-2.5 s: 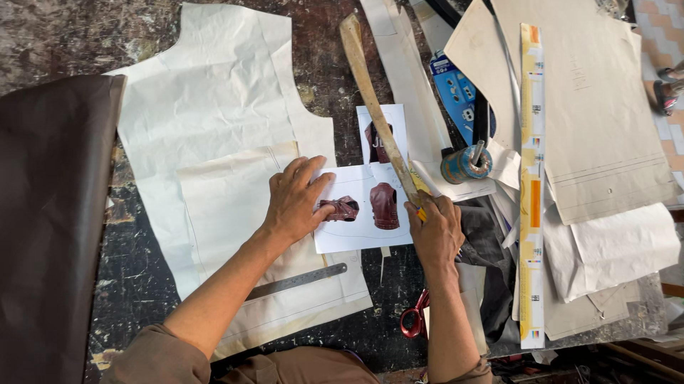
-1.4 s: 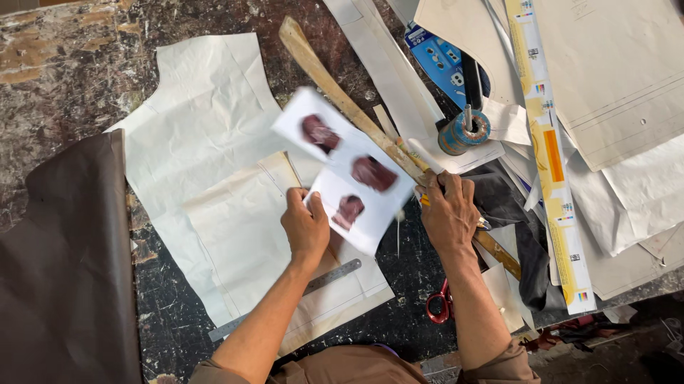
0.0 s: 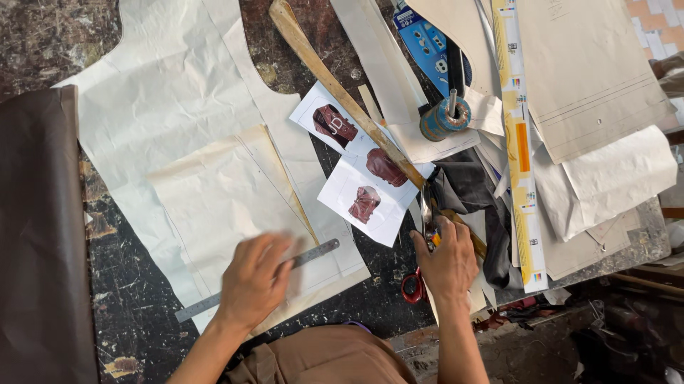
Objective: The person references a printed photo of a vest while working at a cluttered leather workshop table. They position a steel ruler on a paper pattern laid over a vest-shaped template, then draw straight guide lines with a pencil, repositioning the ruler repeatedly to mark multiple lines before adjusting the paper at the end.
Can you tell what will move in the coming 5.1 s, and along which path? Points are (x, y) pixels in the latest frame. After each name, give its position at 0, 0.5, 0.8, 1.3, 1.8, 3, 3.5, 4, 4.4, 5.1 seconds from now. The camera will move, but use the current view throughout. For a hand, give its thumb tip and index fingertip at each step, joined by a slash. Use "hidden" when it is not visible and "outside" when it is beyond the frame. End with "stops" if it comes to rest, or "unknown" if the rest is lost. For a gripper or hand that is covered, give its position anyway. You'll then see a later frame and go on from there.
steel ruler: (258, 281) (258, 281) (258, 281) (258, 281) (259, 298) (260, 302) (262, 300) (262, 301) (249, 310) (247, 304)
yellow pencil and pen bunch: (435, 240) (418, 262) (419, 249) (431, 251) (340, 286) (335, 271) (336, 264) (337, 265) (329, 272) (291, 263)
red-handled scissors: (427, 243) (411, 253) (414, 242) (410, 247) (411, 255) stops
left hand: (290, 263)/(289, 239) (349, 257)/(356, 235) (351, 259)/(360, 236) (287, 257)/(289, 242) (272, 300)/(264, 285) (230, 317)/(227, 308) (228, 321)/(227, 312) (228, 322)/(227, 312) (230, 333)/(234, 313) (252, 325)/(264, 289)
right hand: (416, 234)/(443, 220) (404, 254)/(416, 242) (404, 241)/(421, 228) (413, 238)/(432, 226) (335, 277)/(328, 259) (319, 276)/(320, 263) (319, 271)/(324, 257) (319, 271)/(326, 258) (319, 271)/(322, 260) (298, 248)/(286, 252)

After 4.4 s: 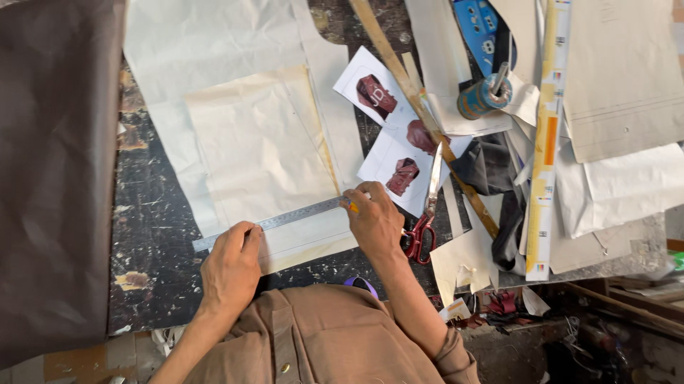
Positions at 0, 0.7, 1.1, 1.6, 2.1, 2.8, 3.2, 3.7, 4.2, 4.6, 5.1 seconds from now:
steel ruler: (277, 222) (275, 219) (282, 212) (277, 213) (270, 218) (300, 217) (300, 157) (307, 150) (313, 146) stops
yellow pencil and pen bunch: (353, 207) (323, 185) (287, 196) (311, 188) (299, 197) (320, 210) (347, 210) (351, 207) (353, 211) (353, 210) (376, 201)
left hand: (251, 245)/(258, 226) (271, 245)/(288, 212) (276, 243)/(288, 210) (274, 240)/(284, 208) (275, 243)/(285, 213) (274, 225)/(266, 218) (249, 164)/(239, 153) (316, 166)/(290, 115) (322, 161)/(294, 112) stops
right hand: (343, 204)/(348, 194) (335, 168)/(318, 176) (285, 192)/(283, 192) (305, 193)/(308, 187) (298, 205)/(301, 191) (334, 215)/(329, 198) (346, 214)/(343, 208) (338, 212)/(347, 199) (344, 209)/(349, 200) (345, 209)/(350, 200) (388, 186)/(365, 187)

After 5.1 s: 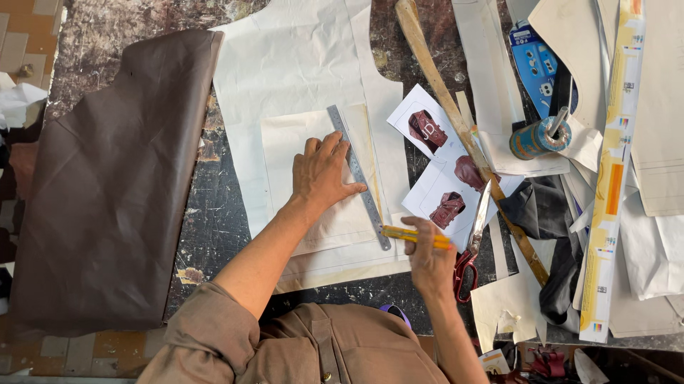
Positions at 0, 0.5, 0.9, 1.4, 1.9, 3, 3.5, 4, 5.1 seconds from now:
steel ruler: (359, 178) (359, 177) (357, 175) (354, 155) (352, 151) (355, 173) (350, 168) (347, 157) (350, 149)
yellow pencil and pen bunch: (415, 236) (398, 240) (395, 241) (365, 173) (361, 169) (390, 216) (368, 195) (361, 174) (354, 170)
left hand: (364, 194)/(344, 145) (363, 195)/(344, 145) (362, 195)/(341, 150) (346, 113)/(350, 113) (358, 99)/(357, 98) (334, 125)/(341, 124) (338, 123)/(343, 121) (336, 124)/(337, 123) (335, 119)/(341, 114)
right hand: (428, 222)/(404, 221) (392, 232)/(388, 226) (386, 230)/(385, 223) (352, 162)/(354, 150) (351, 165)/(355, 152) (387, 207)/(378, 200) (359, 191)/(364, 182) (351, 169)/(355, 157) (345, 166)/(350, 153)

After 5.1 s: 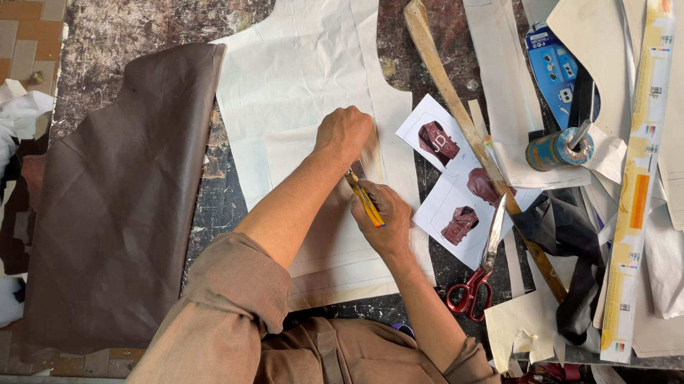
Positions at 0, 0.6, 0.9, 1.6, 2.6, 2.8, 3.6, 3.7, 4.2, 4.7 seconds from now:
steel ruler: (360, 174) (363, 184) (363, 188) (364, 186) (362, 185) (361, 179) (363, 204) stops
yellow pencil and pen bunch: (366, 201) (377, 222) (388, 253) (379, 226) (384, 242) (368, 210) (446, 286) (445, 279) (420, 287) (406, 277)
left hand: (345, 143)/(351, 137) (347, 136)/(353, 135) (346, 140)/(352, 139) (347, 138)/(353, 137) (350, 134)/(357, 132) (349, 138)/(353, 135) (346, 139)/(352, 139) (344, 144)/(350, 143) (354, 183)/(345, 165) (361, 215)/(349, 170)
right hand: (356, 197)/(361, 182) (367, 218)/(370, 204) (379, 250)/(381, 235) (369, 222)/(373, 206) (374, 239)/(379, 222) (359, 210)/(363, 192) (433, 281)/(439, 262) (429, 274)/(431, 253) (408, 277)/(410, 260) (388, 268)/(392, 251)

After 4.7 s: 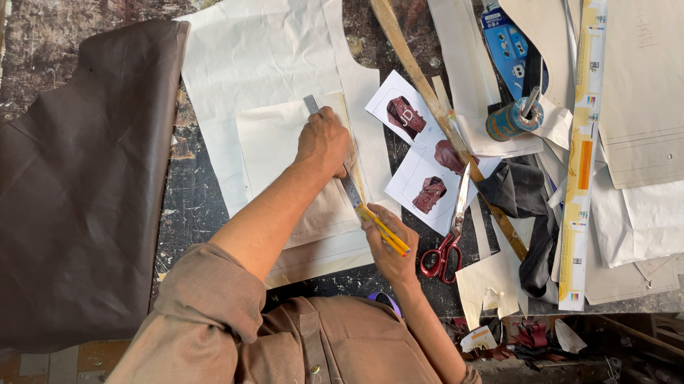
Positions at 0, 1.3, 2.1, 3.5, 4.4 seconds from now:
steel ruler: (343, 171) (342, 168) (334, 170) (336, 163) (349, 202)
yellow pencil and pen bunch: (384, 229) (372, 229) (368, 237) (370, 222) (384, 269)
left hand: (339, 179)/(324, 135) (336, 177)/(324, 133) (334, 178)/(321, 127) (324, 185)/(317, 157) (322, 178)/(326, 155)
right hand: (367, 222)/(370, 207) (357, 221)/(362, 208) (355, 229)/(359, 215) (360, 225)/(368, 205) (369, 269)/(382, 251)

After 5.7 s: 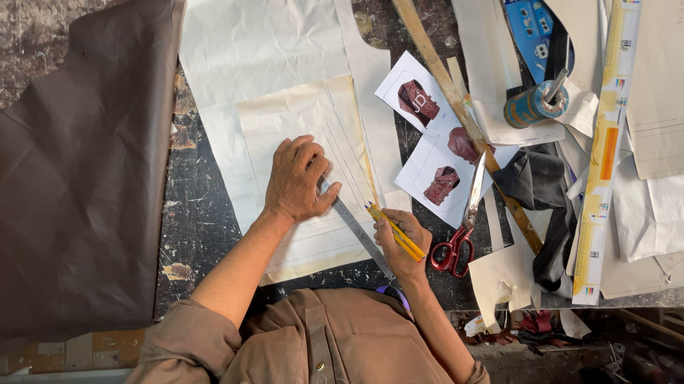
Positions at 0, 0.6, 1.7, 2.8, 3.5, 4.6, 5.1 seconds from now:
steel ruler: (358, 229) (358, 229) (360, 230) (360, 209) (356, 198) stops
yellow pencil and pen bunch: (397, 233) (394, 239) (412, 238) (393, 264) (393, 256) stops
left hand: (339, 186)/(323, 175) (339, 183)/(323, 173) (337, 181)/(321, 174) (340, 177)/(332, 164) (348, 179)/(329, 149) stops
right hand: (383, 220)/(383, 212) (380, 224)/(382, 216) (400, 226)/(403, 207) (377, 250)/(387, 240) (374, 243)/(386, 235) stops

